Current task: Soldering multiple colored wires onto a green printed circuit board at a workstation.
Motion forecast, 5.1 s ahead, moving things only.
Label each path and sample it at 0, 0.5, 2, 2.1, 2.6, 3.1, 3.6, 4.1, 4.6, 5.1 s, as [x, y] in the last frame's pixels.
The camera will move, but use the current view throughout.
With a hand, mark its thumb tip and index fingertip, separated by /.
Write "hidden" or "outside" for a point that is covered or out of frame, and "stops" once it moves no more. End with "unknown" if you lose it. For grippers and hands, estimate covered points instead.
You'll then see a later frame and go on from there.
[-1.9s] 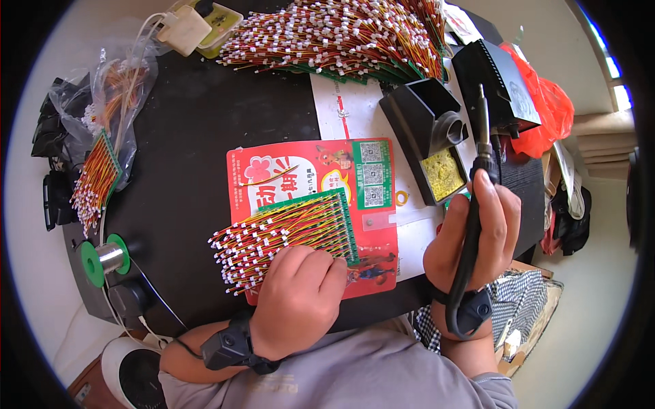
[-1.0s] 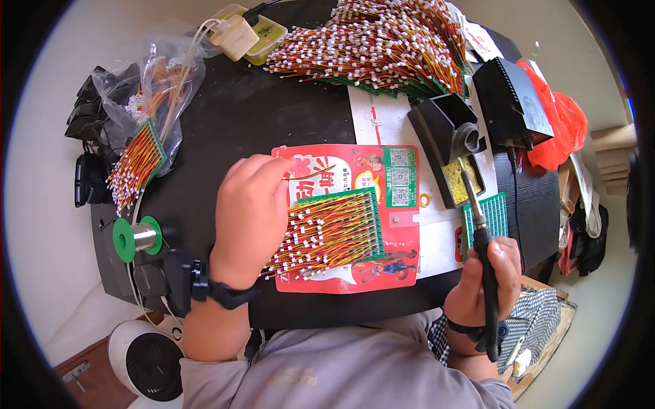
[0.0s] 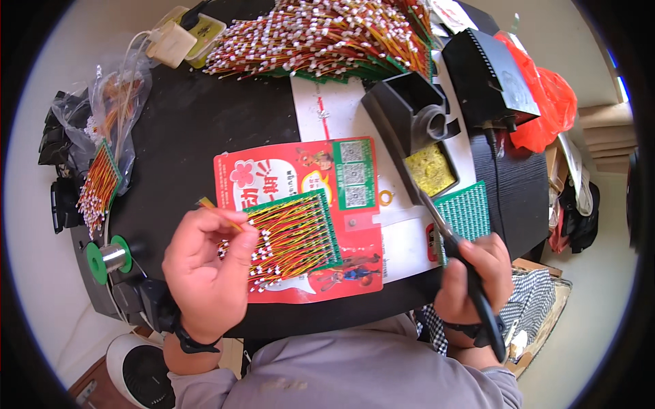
black soldering iron: [457, 256] [395, 272] [375, 289] [397, 280] [427, 282] [405, 292] [395, 290] [395, 292] [402, 293] [394, 291]
red, yellow and black connector wire: [222, 216] [307, 267] [308, 295] [318, 291] hidden hidden hidden hidden hidden hidden
left hand: [245, 234]/[236, 225] [303, 281]/[302, 274] [308, 290]/[309, 280] [308, 287]/[310, 278] [318, 283]/[329, 271] [318, 276]/[324, 265] [322, 282]/[323, 271] unknown
right hand: [446, 260]/[462, 241] [372, 293]/[391, 282] [338, 315]/[347, 310] [357, 324]/[385, 290] [431, 329]/[447, 267] [406, 310]/[418, 285] [390, 305]/[411, 282] [387, 307]/[411, 285] [396, 312]/[416, 288] [386, 306]/[412, 284]

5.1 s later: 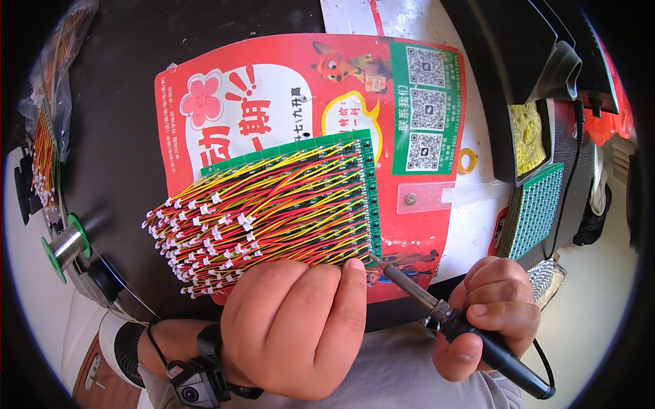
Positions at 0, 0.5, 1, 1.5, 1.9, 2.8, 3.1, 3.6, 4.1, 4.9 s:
black soldering iron: [455, 324] [468, 327] [463, 326] [457, 324] [456, 324] [458, 326] [459, 326] [456, 326] [456, 326] [474, 331]
left hand: [330, 276]/[349, 263] [331, 276]/[351, 263] [338, 281]/[359, 270] [335, 278]/[353, 271] [336, 277]/[350, 270] [343, 276]/[362, 267] [342, 279]/[360, 269] unknown
right hand: [445, 353]/[480, 312] [476, 352]/[498, 314] [448, 355]/[477, 318] [443, 354]/[475, 315] [450, 354]/[479, 313] [453, 352]/[482, 316] [450, 355]/[480, 316] [445, 356]/[473, 319] [449, 353]/[476, 318] [476, 368]/[501, 325]

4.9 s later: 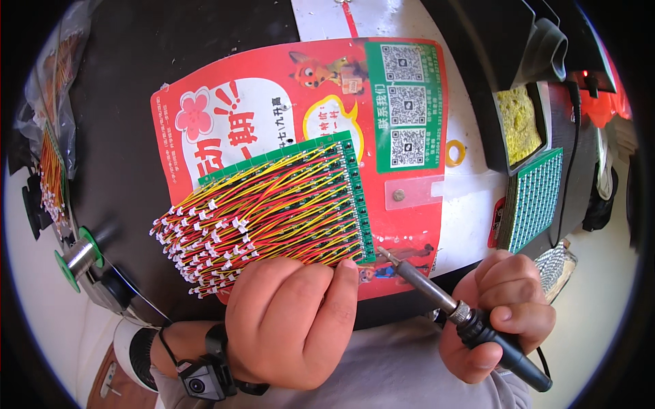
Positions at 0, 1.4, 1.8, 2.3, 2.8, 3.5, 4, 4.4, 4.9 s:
black soldering iron: [470, 323] [457, 321] [458, 320] [448, 318] [461, 319] [447, 316] [463, 322] [482, 301] [496, 278]
left hand: [325, 273]/[342, 261] [324, 282]/[336, 259] [325, 283]/[338, 258] [329, 286]/[343, 257] [323, 277]/[346, 256] unknown
right hand: [472, 361]/[499, 317] [441, 350]/[469, 312] [445, 352]/[476, 309] [433, 347]/[462, 307] [453, 354]/[482, 307] [430, 348]/[463, 310] [459, 351]/[481, 311] [442, 384]/[534, 320] [418, 304]/[469, 314]

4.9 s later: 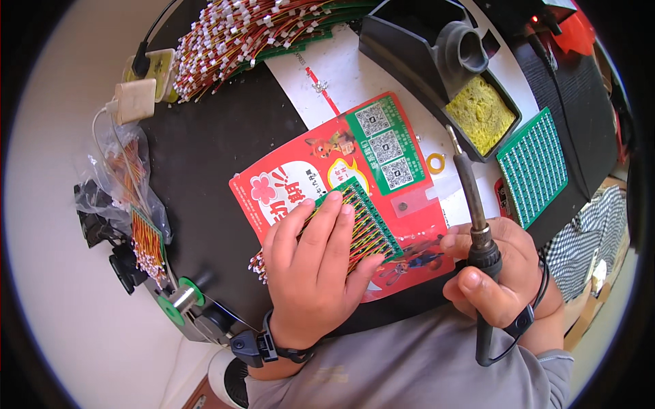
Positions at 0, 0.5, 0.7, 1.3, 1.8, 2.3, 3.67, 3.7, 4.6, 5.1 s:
black soldering iron: [483, 251] [480, 239] [472, 239] [478, 240] [498, 254] [511, 227] [369, 371] [368, 365] [534, 383] outside
green circuit board with colored wires: [336, 231] [333, 229] [332, 228] [334, 235] [335, 225] [317, 239] [250, 320] [251, 318] [335, 352] [353, 376]
left hand: [371, 252]/[342, 211] [364, 254]/[350, 225] [363, 253]/[353, 226] [356, 289]/[317, 233] [349, 272]/[328, 217] [331, 272]/[277, 260] [281, 379]/[179, 334] [283, 378]/[180, 331] outside/[230, 379] outside/[336, 400]
right hand: [431, 281]/[448, 280] [432, 253]/[446, 251] [433, 249]/[441, 249] [441, 246]/[448, 254] [451, 281]/[477, 280] [479, 272]/[499, 264] [299, 367]/[304, 401] [299, 364]/[306, 395] [428, 395]/outside outside

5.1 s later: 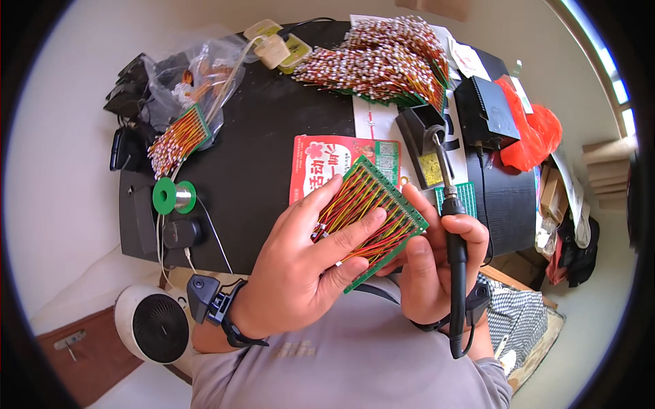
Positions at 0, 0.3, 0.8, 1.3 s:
black soldering iron: [453, 220] [439, 230] [430, 237] [434, 236]
green circuit board with colored wires: [366, 221] [343, 234] [335, 240] [343, 239]
left hand: [369, 263]/[370, 211] [340, 271]/[352, 222] [325, 277]/[338, 235] [331, 277]/[352, 250]
right hand: [406, 247]/[443, 219] [398, 261]/[430, 229] [390, 275]/[427, 246] [398, 279]/[424, 234]

